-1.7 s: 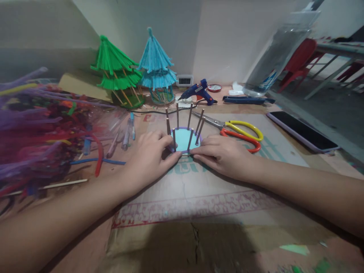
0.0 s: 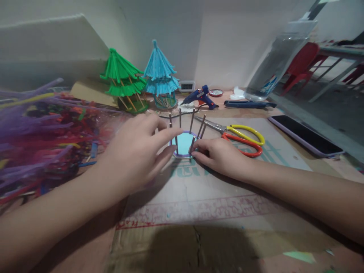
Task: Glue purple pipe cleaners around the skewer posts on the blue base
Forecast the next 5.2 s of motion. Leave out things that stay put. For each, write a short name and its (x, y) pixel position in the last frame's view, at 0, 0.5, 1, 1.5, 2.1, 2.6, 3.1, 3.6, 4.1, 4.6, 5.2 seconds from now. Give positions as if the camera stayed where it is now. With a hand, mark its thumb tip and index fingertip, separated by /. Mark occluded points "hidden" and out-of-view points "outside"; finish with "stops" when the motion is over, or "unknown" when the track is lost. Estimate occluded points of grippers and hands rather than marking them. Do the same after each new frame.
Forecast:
blue round base with skewer posts: (185, 144) (183, 143) (183, 144) (183, 144) (183, 144) (181, 138) (181, 138) (181, 138) (181, 138) (199, 148) (200, 149)
short purple pipe cleaner piece: hidden hidden hidden hidden hidden (200, 140) (200, 140) (208, 137) (217, 133) (240, 125) (263, 135)
left hand: (174, 145)/(183, 130) (178, 169)/(184, 161) (179, 168)/(183, 160) (179, 168)/(183, 158) (179, 168)/(183, 159) (173, 158)/(173, 155) (179, 162)/(176, 164) (180, 162)/(177, 164) (165, 127)/(157, 110) (186, 161)/(180, 127) (195, 161)/(184, 121)
right hand: (194, 154)/(191, 155) (194, 153)/(190, 154) (194, 153)/(190, 155) (196, 153)/(190, 153) (193, 152)/(190, 154) (211, 132)/(217, 132) (214, 132)/(209, 134) (206, 142)/(203, 144) (224, 126)/(212, 131) (225, 111)/(228, 112) (235, 138)/(232, 138)

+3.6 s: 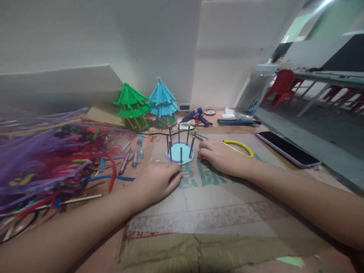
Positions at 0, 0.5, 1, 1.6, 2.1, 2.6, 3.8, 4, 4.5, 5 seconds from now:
blue round base with skewer posts: (180, 153) (180, 153) (196, 162) (197, 162) (196, 162) (194, 161) (185, 158) stops
short purple pipe cleaner piece: (203, 152) (209, 148) (228, 141) (246, 149) (225, 155) (230, 154) (212, 150) (212, 151) (220, 150) (208, 180)
left hand: (179, 175)/(177, 177) (167, 144)/(160, 130) (185, 174)/(179, 144) (193, 173)/(182, 138) (195, 170)/(189, 139) (189, 166)/(189, 141) (179, 169)/(179, 168) stops
right hand: (202, 156)/(200, 158) (214, 143)/(205, 147) (215, 130)/(218, 131) (225, 152)/(223, 152) (209, 159)/(208, 162) (210, 158)/(211, 157) (204, 154)/(196, 155) (204, 154)/(197, 154) (207, 151)/(200, 152) (198, 173)/(186, 170)

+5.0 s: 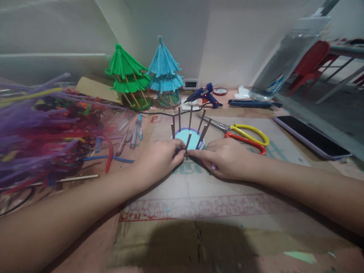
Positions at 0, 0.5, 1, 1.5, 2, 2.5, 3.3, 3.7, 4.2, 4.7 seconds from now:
left hand: (183, 151)/(181, 151) (176, 142)/(168, 147) (172, 136)/(186, 127) (171, 134)/(185, 124) (186, 125)/(180, 122) (190, 125)/(183, 128) (181, 152)/(181, 151) (183, 150)/(183, 150) (181, 148)/(181, 147) (167, 125)/(175, 125)

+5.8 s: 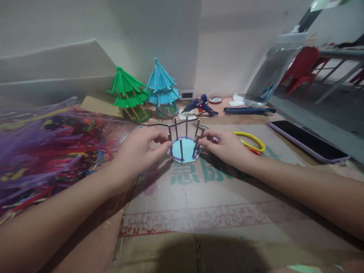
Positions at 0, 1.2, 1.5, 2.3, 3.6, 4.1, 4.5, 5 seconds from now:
blue round base with skewer posts: (184, 150) (187, 153) (188, 154) (189, 156) (191, 157) (192, 158) (188, 156) (185, 155)
short wooden skewer post: (181, 150) (187, 154) (189, 154) (191, 157) (189, 157) (189, 157) (189, 157) (186, 159)
short purple pipe cleaner piece: (216, 139) (216, 139) (216, 138) (216, 132) hidden (223, 127) (205, 142) (205, 142)
left hand: (171, 142)/(166, 146) (173, 143)/(173, 145) (169, 133)/(171, 132) (180, 139)/(178, 140) (183, 141)/(189, 136) (180, 156)/(189, 148) (175, 175)/(181, 170) (175, 175)/(179, 175)
right hand: (198, 140)/(197, 142) (199, 142)/(198, 144) (207, 130)/(205, 129) (197, 135)/(196, 135) (219, 114)/(211, 125) (209, 125)/(208, 129) (209, 134)/(208, 136) (183, 157)/(184, 159)

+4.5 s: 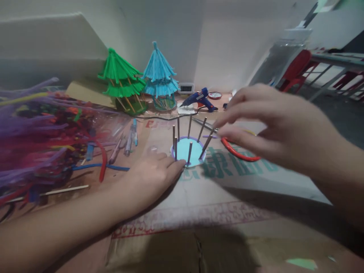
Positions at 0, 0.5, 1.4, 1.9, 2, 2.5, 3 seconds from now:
short wooden skewer post: (189, 154) (187, 154) (211, 162) (206, 162) (207, 163) (206, 167) (208, 162)
left hand: (174, 171)/(180, 166) (173, 171)/(177, 171) (187, 176)/(187, 172) (198, 177)/(197, 176) (196, 177)/(197, 186) (194, 182)/(196, 193) (195, 181)/(198, 183)
right hand: (217, 127)/(213, 130) (185, 153)/(185, 154) (223, 142)/(223, 147) (216, 147)/(215, 151) (217, 151)/(216, 154) (220, 150)/(219, 156) (222, 144)/(220, 149)

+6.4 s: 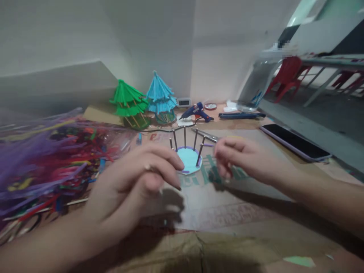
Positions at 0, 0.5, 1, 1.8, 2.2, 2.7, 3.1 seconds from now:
blue hot glue gun: (196, 111) (197, 112) (210, 97) (233, 98) (226, 105) (221, 117) (225, 121)
short wooden skewer post: hidden hidden hidden (143, 130) (168, 146) (191, 142) hidden
left hand: (170, 177)/(185, 187) (154, 141)/(129, 163) (147, 129)/(153, 146) (145, 127)/(155, 129) (170, 146)/(169, 148) (193, 144)/(190, 154) (197, 146)/(191, 167)
right hand: (213, 150)/(217, 161) (199, 122)/(202, 116) (203, 107)/(207, 113) (208, 123)/(208, 125) (192, 131)/(199, 130) (186, 139)/(193, 140) (195, 152)/(191, 160)

